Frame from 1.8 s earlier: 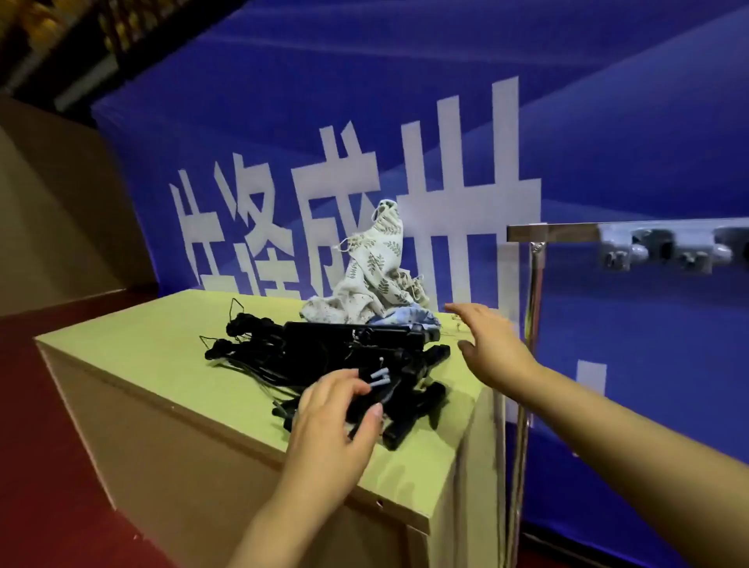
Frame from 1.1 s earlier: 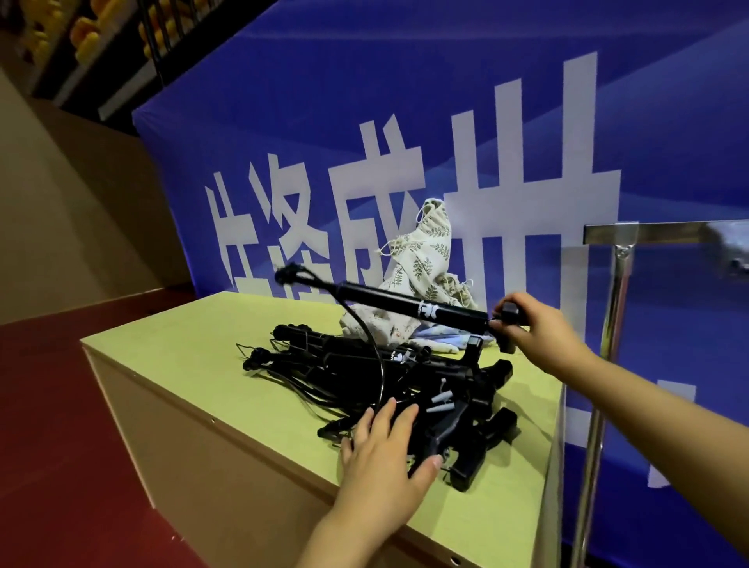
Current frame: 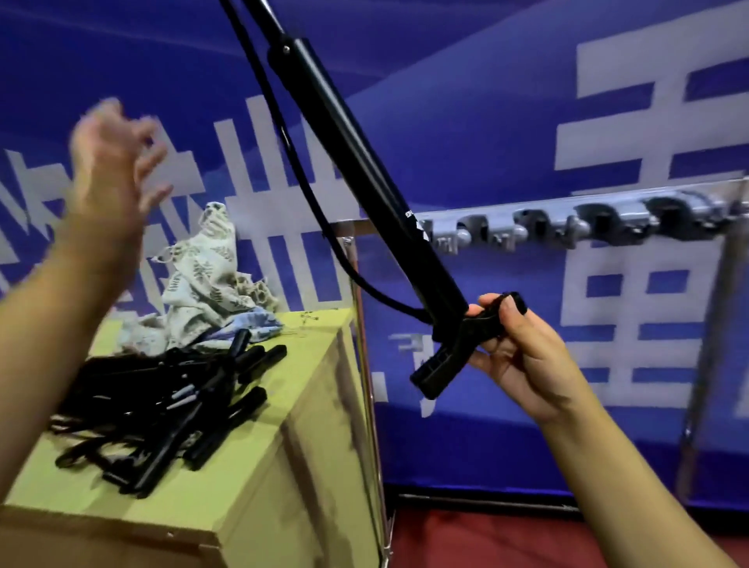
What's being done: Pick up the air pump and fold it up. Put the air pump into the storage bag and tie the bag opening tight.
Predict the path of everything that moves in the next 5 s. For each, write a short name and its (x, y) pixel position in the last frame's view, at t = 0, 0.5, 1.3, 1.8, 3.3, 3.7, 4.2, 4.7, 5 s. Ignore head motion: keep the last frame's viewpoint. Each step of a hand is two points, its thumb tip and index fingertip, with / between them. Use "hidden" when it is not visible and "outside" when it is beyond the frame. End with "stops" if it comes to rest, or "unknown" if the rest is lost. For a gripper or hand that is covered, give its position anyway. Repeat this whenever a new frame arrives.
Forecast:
black hand air pump: (357, 170) (373, 230) (445, 289) (421, 284) (481, 286) (531, 386) (414, 500) (426, 434) (408, 411)
left hand: (105, 114)/(118, 105) outside (344, 158)/(364, 173) (335, 164)/(371, 177) (480, 420)/(459, 334) (461, 375)/(467, 313) (448, 372)/(468, 357) (443, 374)/(463, 360) (446, 362)/(466, 358)
right hand: (512, 311)/(482, 304) (561, 400)/(523, 373) (555, 346)/(544, 379) (513, 355)/(466, 341) (524, 376)/(491, 383) (442, 402)/(467, 360) (454, 432)/(437, 435) (399, 470)/(402, 477) (382, 446)/(391, 462)

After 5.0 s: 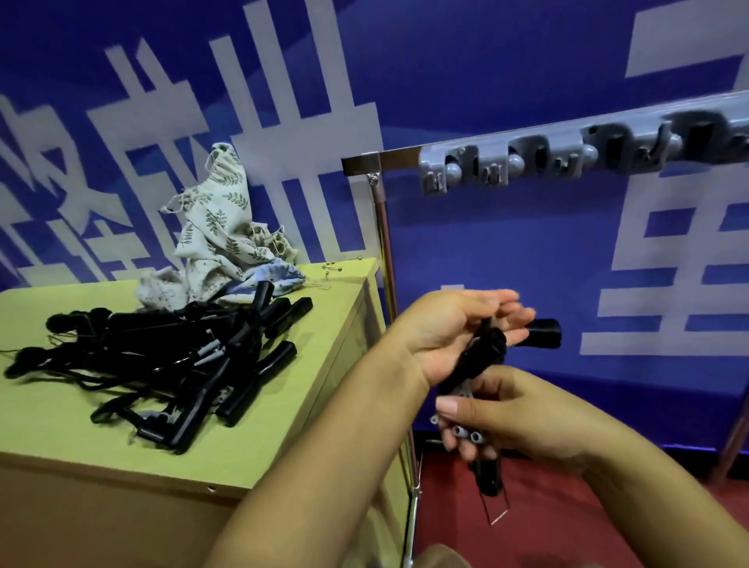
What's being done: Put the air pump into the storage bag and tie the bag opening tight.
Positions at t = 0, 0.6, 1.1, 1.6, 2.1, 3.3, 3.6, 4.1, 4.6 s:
black hand air pump: (477, 369) (452, 339) (468, 339) (477, 346) (522, 430) (535, 475) (531, 473) (518, 458) (498, 413)
small metal inflation needle: hidden hidden hidden hidden (442, 261) (450, 286) (452, 293) (460, 242) (506, 126)
left hand: (496, 310)/(522, 304) (322, 248)/(323, 250) (327, 277)/(328, 274) (320, 271)/(321, 266) (428, 267)/(438, 269) (457, 299)/(478, 272) (459, 303)/(462, 272) (433, 308)/(438, 292) (542, 383)/(525, 368)
right hand: (430, 405)/(440, 422) (422, 273)/(415, 287) (438, 287)/(432, 297) (450, 283)/(444, 297) (473, 280)/(456, 294) (469, 285)/(453, 303) (468, 283)/(451, 301) (464, 244)/(457, 269) (497, 123)/(476, 190)

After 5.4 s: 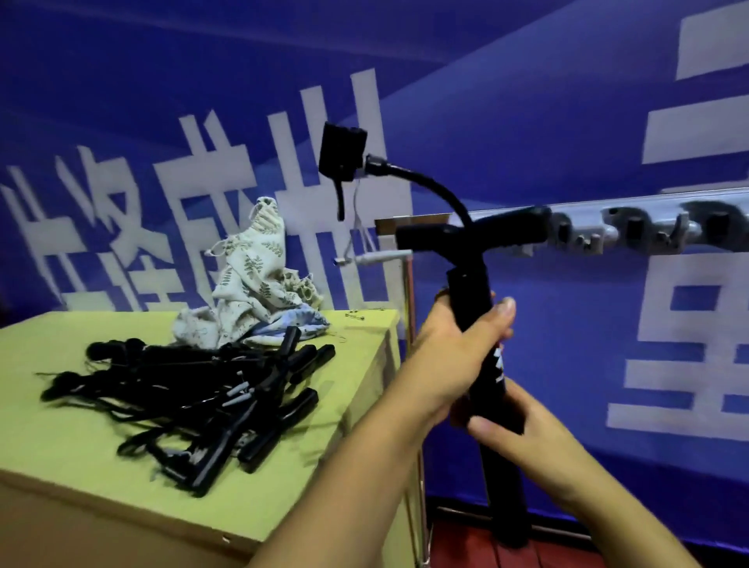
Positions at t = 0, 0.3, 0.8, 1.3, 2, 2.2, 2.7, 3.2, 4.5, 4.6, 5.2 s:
black hand air pump: (482, 357) (461, 304) (443, 279) (451, 284) (567, 250) (572, 269) (582, 325) (595, 298) (570, 324) (560, 327) (701, 305)
white leaf-print drawstring bag: (252, 263) (252, 263) (256, 252) (207, 202) (436, 401) (481, 413) (519, 429) (489, 419) (516, 474) (523, 485) (505, 468)
small metal inflation needle: (342, 261) (368, 217) (359, 205) (342, 195) hidden hidden hidden hidden hidden hidden hidden
left hand: (516, 308)/(500, 302) (389, 295)/(385, 279) (280, 283)/(282, 287) (214, 152)/(221, 141) (391, 316)/(405, 306) (431, 340)/(446, 337) (441, 352)/(448, 372) (441, 385)/(446, 355) (519, 388)/(497, 404) (563, 457)/(532, 428) (408, 424)/(400, 403)
right hand: (460, 425)/(459, 383) (435, 349)/(444, 338) (420, 316)/(430, 313) (423, 323)/(432, 320) (504, 304)/(511, 316) (516, 323)/(528, 347) (528, 360)/(544, 357) (517, 378)/(559, 355) (497, 385)/(519, 372) (488, 386)/(513, 377) (612, 359)/(643, 359)

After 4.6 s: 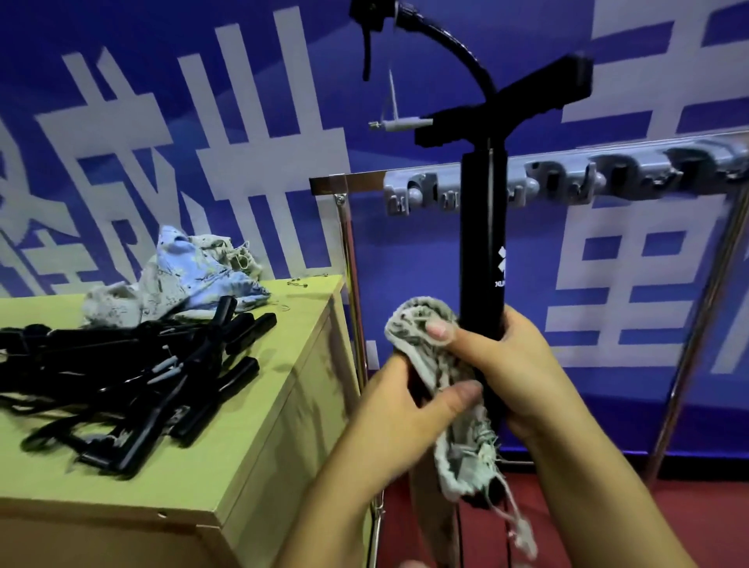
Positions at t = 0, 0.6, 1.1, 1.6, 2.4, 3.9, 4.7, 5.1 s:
black hand air pump: (483, 269) (601, 243) (580, 247) (572, 175) (457, 327) (416, 366) (395, 332) (461, 357)
white leaf-print drawstring bag: (451, 416) (438, 405) (433, 461) (486, 456) (441, 448) (485, 413) (420, 451) (403, 447)
left hand: (485, 386)/(460, 366) (345, 376)/(339, 358) (341, 336)/(382, 333) (434, 365)/(478, 373) (445, 328)/(472, 329) (341, 345)/(350, 352) (327, 277)/(326, 301) (323, 287)/(339, 300)
right hand: (419, 330)/(444, 321) (531, 298)/(555, 296) (517, 280)/(552, 285) (595, 143)/(565, 159) (444, 358)/(474, 352) (548, 291)/(539, 297) (532, 336)/(526, 344) (512, 324)/(511, 332)

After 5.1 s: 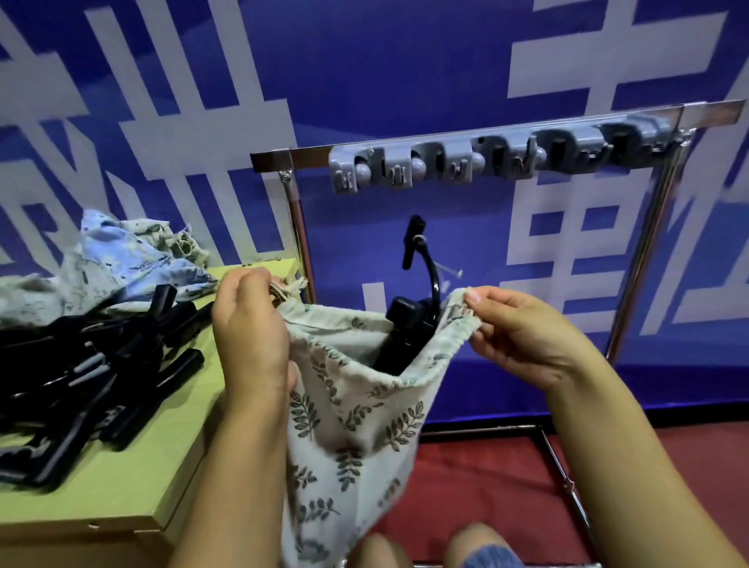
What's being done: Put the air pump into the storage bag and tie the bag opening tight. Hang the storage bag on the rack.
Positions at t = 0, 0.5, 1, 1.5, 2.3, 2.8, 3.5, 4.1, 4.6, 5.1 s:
black hand air pump: (407, 334) (404, 323) (425, 344) (406, 361) (401, 372) (393, 357) (349, 286) (392, 322) (362, 303) (362, 303)
white leaf-print drawstring bag: (351, 427) (373, 427) (418, 419) (388, 456) (406, 458) (397, 397) (347, 325) (367, 367) (288, 417) (288, 417)
left hand: (261, 268)/(277, 281) (241, 301)/(246, 313) (218, 320)/(208, 335) (291, 312)/(263, 234) (239, 245)/(265, 257) (343, 129)/(335, 144) (326, 177)/(321, 181) unknown
right hand: (458, 298)/(456, 306) (504, 257)/(509, 257) (556, 262)/(572, 229) (497, 247)/(472, 255) (522, 208)/(497, 230) (336, 166)/(317, 166) (345, 160)/(350, 180) (347, 201)/(345, 204) (130, 376)/(95, 324) (110, 287)/(122, 286)

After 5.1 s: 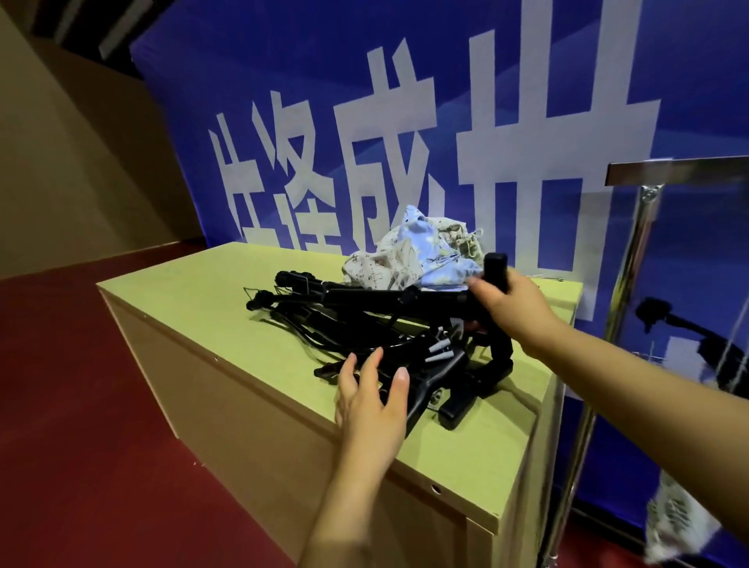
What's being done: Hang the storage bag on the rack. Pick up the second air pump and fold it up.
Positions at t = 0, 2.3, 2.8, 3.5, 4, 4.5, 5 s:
black hand air pump: (398, 302) hidden outside hidden hidden hidden hidden
left hand: (406, 369)/(385, 345) outside outside outside outside outside outside
right hand: (466, 280)/(470, 280) outside outside outside outside unknown

